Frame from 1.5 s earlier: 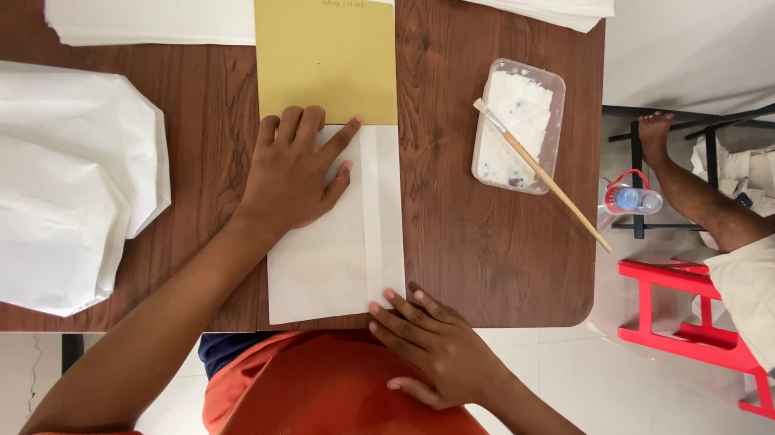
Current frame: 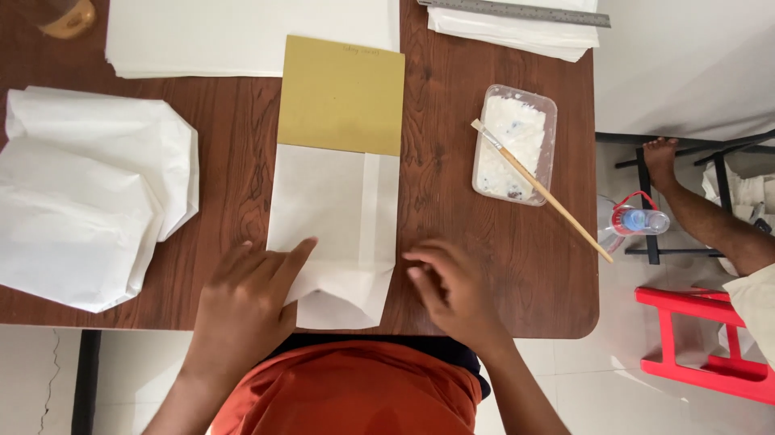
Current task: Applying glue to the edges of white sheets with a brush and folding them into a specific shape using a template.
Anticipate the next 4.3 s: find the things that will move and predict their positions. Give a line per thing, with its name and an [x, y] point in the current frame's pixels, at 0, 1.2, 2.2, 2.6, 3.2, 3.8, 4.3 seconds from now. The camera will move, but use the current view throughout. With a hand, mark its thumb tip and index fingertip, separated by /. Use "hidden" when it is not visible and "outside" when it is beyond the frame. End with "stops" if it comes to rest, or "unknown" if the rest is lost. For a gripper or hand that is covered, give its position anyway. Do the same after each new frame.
white paper sleeve with glued seam: [334, 236] [332, 214] [331, 206] [332, 202] [337, 199] stops
left hand: [271, 290]/[309, 242] [327, 218]/[322, 215] [325, 196]/[324, 205] [329, 188]/[326, 193] [327, 187]/[319, 185] [321, 189]/[327, 180] [311, 187]/[338, 178]
right hand: [414, 269]/[406, 258] [351, 225]/[351, 230] [349, 206]/[349, 216] [344, 194]/[348, 205] [346, 186]/[353, 195] [347, 185]/[361, 195] [342, 304]/[322, 262]

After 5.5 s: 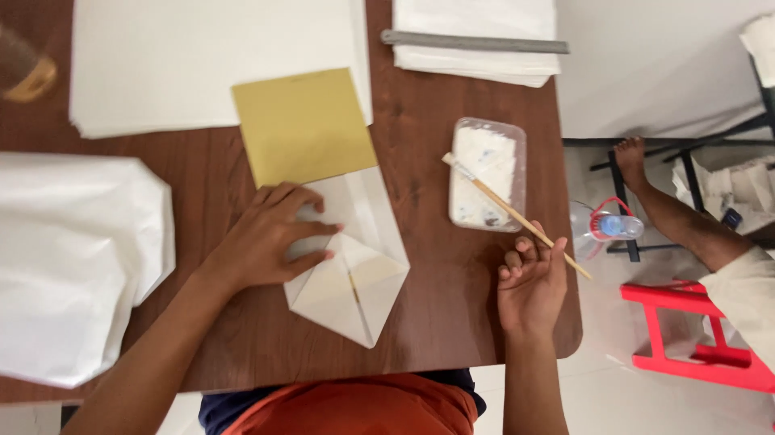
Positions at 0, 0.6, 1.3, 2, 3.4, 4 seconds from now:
wooden glue brush: [517, 216] [581, 240] [598, 278] [611, 248] [544, 200] [500, 176]
left hand: [328, 252]/[334, 234] [334, 254]/[345, 228] [338, 263]/[344, 224] [339, 270]/[344, 225] [326, 261]/[315, 259] [323, 268]/[315, 262]
right hand: [565, 242]/[534, 235] [584, 251]/[568, 232] [595, 282]/[576, 275] [635, 252]/[602, 249] [578, 205]/[572, 206] [527, 169]/[539, 180]

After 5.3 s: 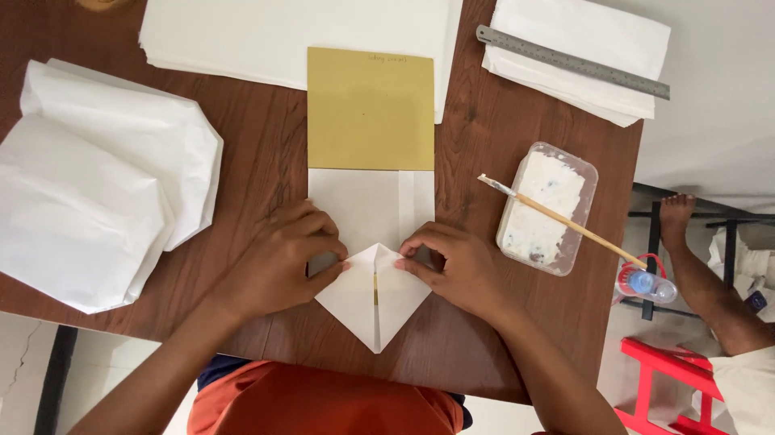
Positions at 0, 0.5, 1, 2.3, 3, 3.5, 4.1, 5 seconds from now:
left hand: [342, 261]/[338, 261] [351, 255]/[347, 265] [350, 254]/[347, 262] [334, 264]/[335, 266] [370, 280]/[340, 270] [379, 294]/[339, 272] [379, 335]/[341, 267] [354, 300]/[340, 268]
right hand: [403, 261]/[402, 257] [398, 254]/[399, 252] [396, 242]/[393, 242] [381, 276]/[385, 280] [383, 287]/[389, 289] [401, 256]/[407, 237] [383, 359]/[363, 293] [408, 285]/[410, 256]

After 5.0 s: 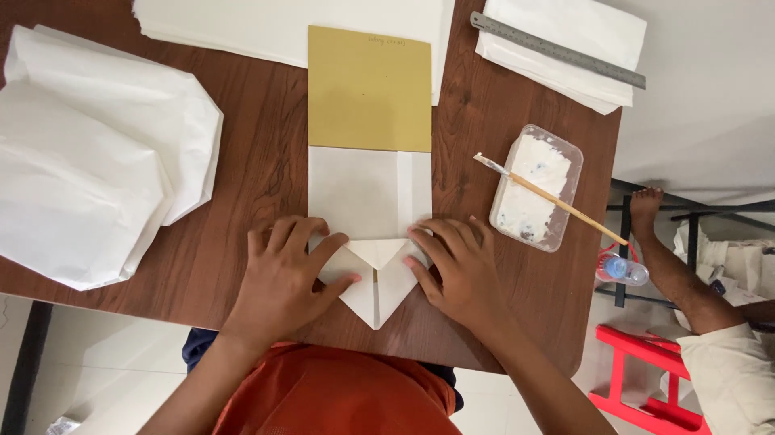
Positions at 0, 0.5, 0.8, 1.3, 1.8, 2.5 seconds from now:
wooden glue brush: [551, 198] [551, 198] [551, 198] [550, 204] [657, 242] [644, 286]
left hand: [355, 273]/[341, 243] [374, 217]/[368, 215] [384, 210]/[372, 209] [381, 209]/[370, 208] [376, 205]/[368, 205] [379, 201]/[368, 205]
right hand: [407, 259]/[409, 231] [406, 233]/[413, 233] [415, 280]/[413, 266] [623, 228]/[580, 222] [706, 290]/[671, 276] [676, 334]/[648, 313]

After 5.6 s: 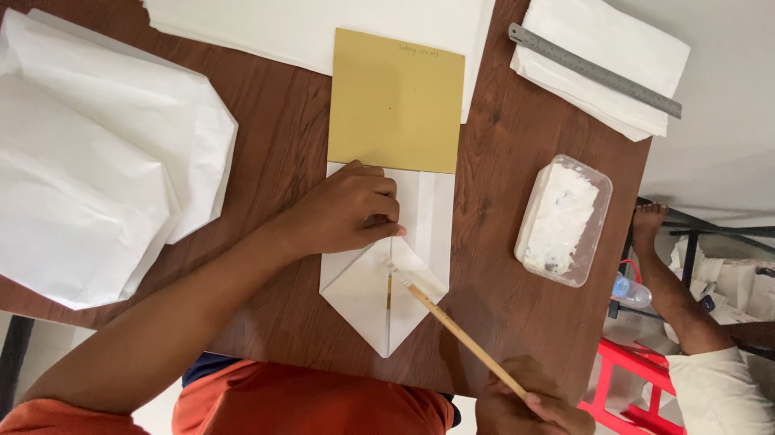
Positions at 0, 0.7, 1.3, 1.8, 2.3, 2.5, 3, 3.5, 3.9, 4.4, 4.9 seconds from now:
wooden glue brush: [487, 360] [512, 345] [533, 365] [517, 360] [509, 341] [517, 357] [506, 342] [509, 347] [514, 347] [532, 369] [521, 369]
right hand: [567, 430]/[538, 408] [572, 409]/[540, 374] [605, 405]/[569, 385] [590, 403]/[549, 371] [578, 386]/[539, 356] [587, 398]/[544, 364] [578, 379]/[536, 354] [570, 408]/[540, 374] [576, 408]/[545, 374] [601, 427]/[565, 387] [587, 415]/[547, 384]

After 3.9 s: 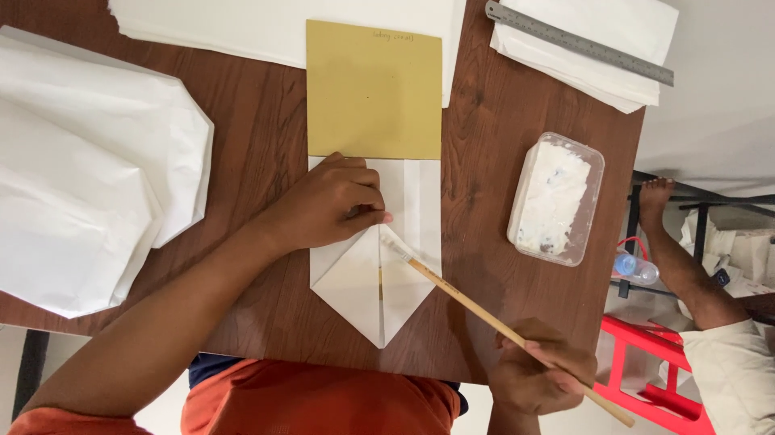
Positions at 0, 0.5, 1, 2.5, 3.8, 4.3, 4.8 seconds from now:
wooden glue brush: [506, 330] [525, 350] [513, 351] [508, 326] [579, 248] [576, 242] [576, 242]
left hand: [392, 218]/[371, 224] [392, 218]/[372, 223] [390, 218]/[372, 223] [393, 222]/[371, 228] [385, 224]/[368, 228] [349, 263]/[338, 262] [348, 258]/[339, 264]
right hand: [575, 388]/[543, 356] [599, 405]/[564, 368] [586, 394]/[546, 366] [570, 382]/[540, 354] [638, 295]/[606, 282] [597, 286]/[575, 282] [440, 267]/[443, 256]

